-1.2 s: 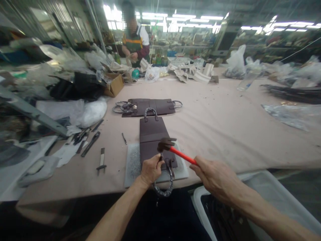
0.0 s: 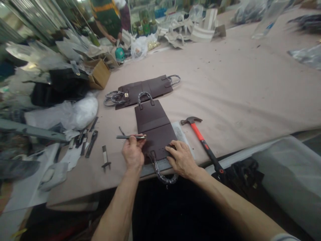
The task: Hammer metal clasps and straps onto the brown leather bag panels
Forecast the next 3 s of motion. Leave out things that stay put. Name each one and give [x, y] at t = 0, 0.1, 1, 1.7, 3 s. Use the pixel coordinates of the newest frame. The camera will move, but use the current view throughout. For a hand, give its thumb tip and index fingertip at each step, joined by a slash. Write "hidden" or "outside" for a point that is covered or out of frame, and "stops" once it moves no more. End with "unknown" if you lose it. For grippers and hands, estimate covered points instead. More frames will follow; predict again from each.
flat steel chisel punch: [130, 137] [123, 137] [117, 159] stops
thin round metal punch: [122, 131] [122, 131] [122, 131] [116, 149] [156, 146]
left hand: [137, 137]/[140, 138] [127, 136]/[130, 139] [125, 129]/[122, 134] [120, 149]/[118, 147] [157, 147]/[158, 146]
right hand: [168, 157]/[165, 151] [169, 157]/[165, 150] [167, 150]/[166, 146] stops

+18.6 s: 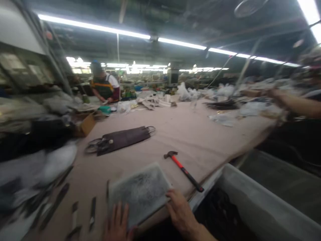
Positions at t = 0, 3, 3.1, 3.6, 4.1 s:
right hand: [168, 204]/[163, 196] [154, 196]/[153, 178] [151, 194]/[150, 178] [139, 194]/[140, 177] [141, 193]/[140, 179]

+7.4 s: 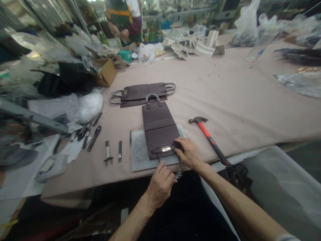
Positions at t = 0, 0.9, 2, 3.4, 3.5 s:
two-pronged metal punch: [108, 152] [108, 152] [119, 150] [135, 160] [134, 160]
left hand: [175, 177]/[175, 180] [106, 154]/[107, 155] [124, 144]/[121, 146] [146, 151]/[145, 149] [145, 151]/[144, 149]
right hand: [177, 149]/[175, 142] [175, 145]/[176, 140] [176, 146]/[175, 141] [161, 150]/[160, 147] [161, 150]/[160, 147]

